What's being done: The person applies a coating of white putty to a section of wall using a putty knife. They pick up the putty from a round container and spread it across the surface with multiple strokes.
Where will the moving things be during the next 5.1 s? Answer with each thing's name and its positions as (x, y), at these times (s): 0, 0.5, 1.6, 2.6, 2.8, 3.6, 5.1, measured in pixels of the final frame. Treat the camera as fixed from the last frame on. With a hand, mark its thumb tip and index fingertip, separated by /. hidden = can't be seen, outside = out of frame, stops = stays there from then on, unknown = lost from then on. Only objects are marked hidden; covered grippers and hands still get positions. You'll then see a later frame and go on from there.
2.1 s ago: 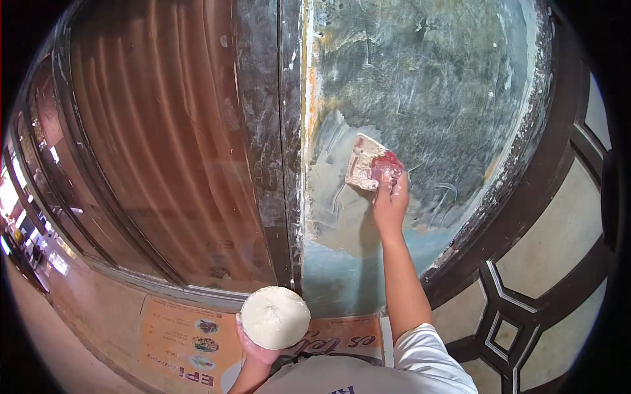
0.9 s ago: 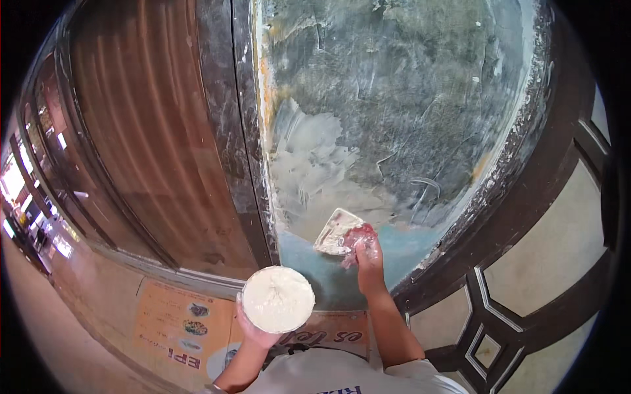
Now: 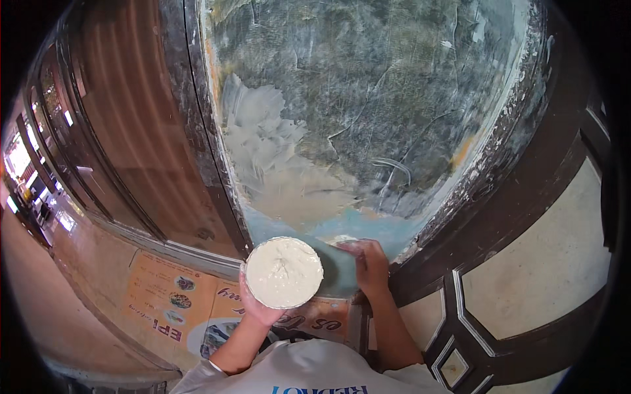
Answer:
round container of white putty: (272, 268) (285, 269) (246, 264) (256, 268) (259, 271) (281, 273) hidden
red-handled putty knife: (345, 244) (338, 231) (297, 243) (372, 235) (356, 246) (368, 218) (363, 216)
right hand: (358, 250)/(357, 245) (354, 226)/(353, 218) (320, 244)/(318, 232) (377, 239)/(379, 232) (359, 248)/(361, 240) (366, 222)/(373, 220) (364, 221)/(367, 215)

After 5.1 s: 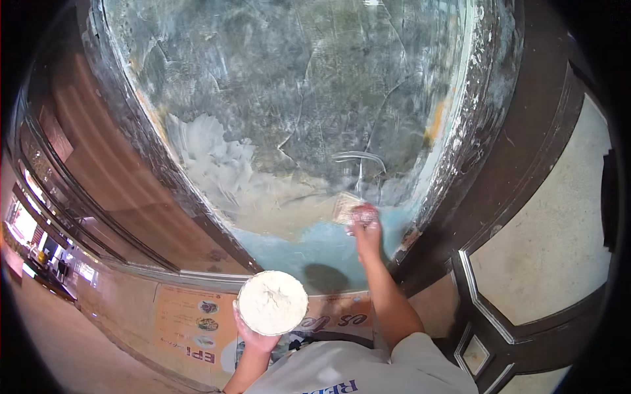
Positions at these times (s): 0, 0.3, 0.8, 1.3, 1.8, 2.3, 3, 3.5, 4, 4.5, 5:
round container of white putty: hidden (261, 299) (253, 291) (255, 292) (266, 296) (275, 307) (252, 318) (228, 321) (221, 312) (214, 302) (197, 296)
red-handled putty knife: (352, 211) (354, 210) (356, 214) (368, 209) (354, 220) (371, 213) (364, 213) (373, 215) (263, 266) (220, 288) (203, 287)
right hand: (353, 217)/(356, 209) (353, 215)/(357, 210) (361, 217)/(360, 211) (364, 214)/(366, 207) (361, 220)/(362, 213) (363, 221)/(364, 214) (362, 220)/(363, 214) (363, 220)/(364, 215) (273, 259)/(277, 244) (232, 291)/(235, 278) (219, 299)/(214, 297)

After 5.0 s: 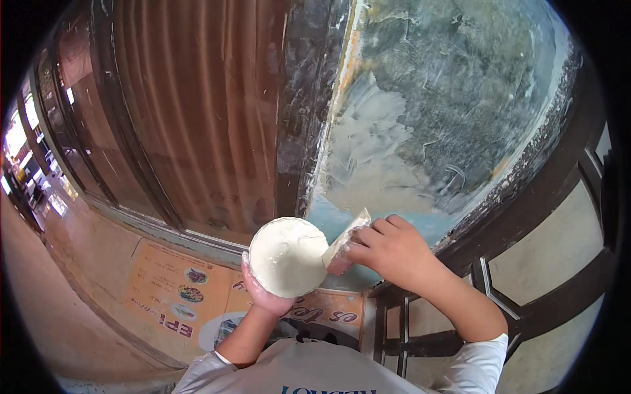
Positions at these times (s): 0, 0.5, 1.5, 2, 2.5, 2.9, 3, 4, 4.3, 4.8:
round container of white putty: (289, 257) (300, 265) (306, 270) (304, 267) (299, 265) (296, 265) (295, 263) (313, 269) (316, 270) (322, 266)
red-handled putty knife: (345, 242) (340, 226) (351, 240) (343, 239) (340, 238) (350, 243) (345, 243) (389, 233) (405, 238) (421, 230)
left hand: (241, 254)/(278, 232) (253, 255)/(294, 237) (263, 256)/(303, 242) (258, 256)/(297, 240) (253, 256)/(292, 239) (252, 255)/(287, 239) (249, 256)/(284, 238) (270, 257)/(302, 243) (275, 260)/(307, 246) (285, 258)/(310, 244)
right hand: (366, 255)/(362, 253) (359, 243)/(353, 234) (355, 232)/(349, 217) (351, 228)/(347, 214) (353, 229)/(348, 213) (360, 237)/(354, 221) (363, 245)/(361, 231) (394, 242)/(397, 237) (411, 240)/(408, 237) (423, 230)/(424, 229)

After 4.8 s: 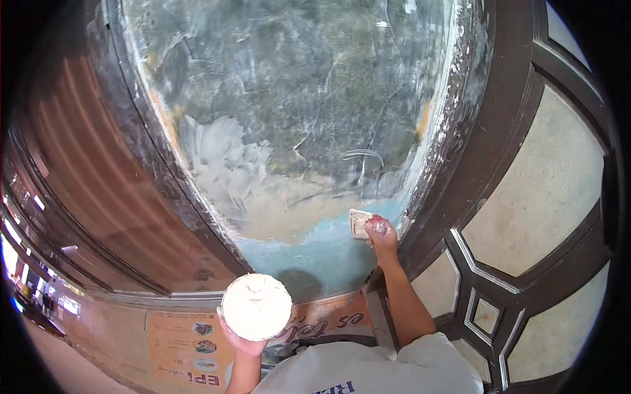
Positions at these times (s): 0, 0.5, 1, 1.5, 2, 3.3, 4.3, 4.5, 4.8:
round container of white putty: (256, 306) (277, 300) (285, 300) (293, 300) (298, 298) (293, 294) (279, 301) (277, 299) (267, 306)
red-handled putty knife: (367, 226) (365, 219) (362, 218) (362, 216) (361, 216) (374, 217) (333, 251) (320, 262) (344, 234)
left hand: (216, 310)/(239, 288) (235, 305)/(256, 281) unknown
right hand: (368, 225)/(371, 222) (365, 217)/(369, 215) (364, 218)/(368, 214) (364, 218)/(370, 213) (366, 220)/(374, 216) (383, 220)/(384, 211) (332, 244)/(322, 235) (323, 251)/(315, 241) (350, 240)/(349, 229)

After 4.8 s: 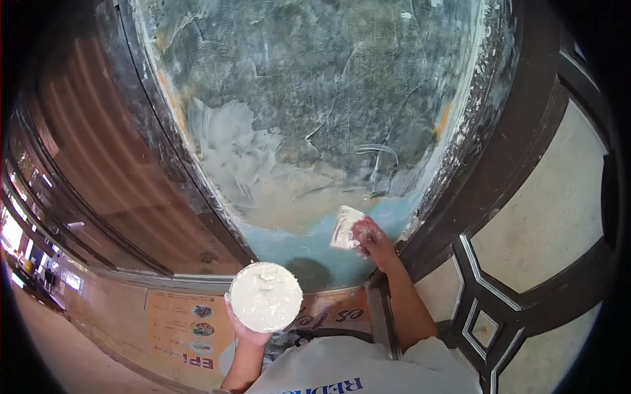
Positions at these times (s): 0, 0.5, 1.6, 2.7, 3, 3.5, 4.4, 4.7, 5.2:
round container of white putty: (266, 296) (271, 293) (296, 293) (294, 299) (279, 298) (246, 287) (209, 265) (211, 260) (217, 265)
red-handled putty knife: (352, 230) (365, 218) (394, 201) (392, 206) (388, 206) (361, 207) (239, 251) (235, 233) (255, 228)
left hand: (225, 297)/(249, 275) (231, 291)/(255, 271) (255, 294)/(278, 272) (252, 300)/(275, 277) (237, 296)/(262, 275) (206, 284)/(232, 266) (172, 265)/(197, 243) (174, 260)/(199, 240) (180, 261)/(204, 242)
right hand: (357, 236)/(357, 225) (370, 220)/(370, 216) (394, 204)/(397, 200) (393, 209)/(389, 208) (390, 210)/(388, 206) (372, 213)/(370, 207) (262, 257)/(247, 245) (246, 230)/(249, 212) (255, 222)/(264, 205)

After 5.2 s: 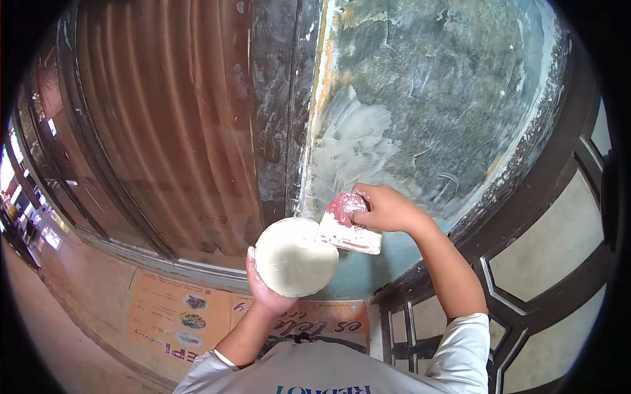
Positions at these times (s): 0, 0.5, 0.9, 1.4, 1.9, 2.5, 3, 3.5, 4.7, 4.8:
round container of white putty: (297, 257) (296, 261) (313, 273) (305, 276) (309, 278) (310, 278) (311, 274) (311, 276) (320, 286) (321, 285)
red-handled putty knife: (349, 225) (356, 247) (386, 234) (422, 165) (396, 181) (412, 180) (422, 177) (392, 190) (406, 193) (416, 189)
left hand: (249, 248)/(283, 230) (253, 254)/(286, 236) (269, 264)/(302, 249) (263, 274)/(292, 253) (268, 279)/(293, 256) (270, 277)/(296, 255) (271, 273)/(298, 254) (270, 275)/(299, 256) (279, 285)/(306, 265) (279, 287)/(306, 266)
right hand: (354, 218)/(359, 204) (370, 250)/(377, 239) (393, 239)/(395, 237) (427, 174)/(432, 170) (414, 183)/(415, 177) (426, 186)/(428, 183) (423, 184)/(425, 183) (410, 190)/(415, 186) (424, 197)/(426, 191) (426, 197)/(429, 193)

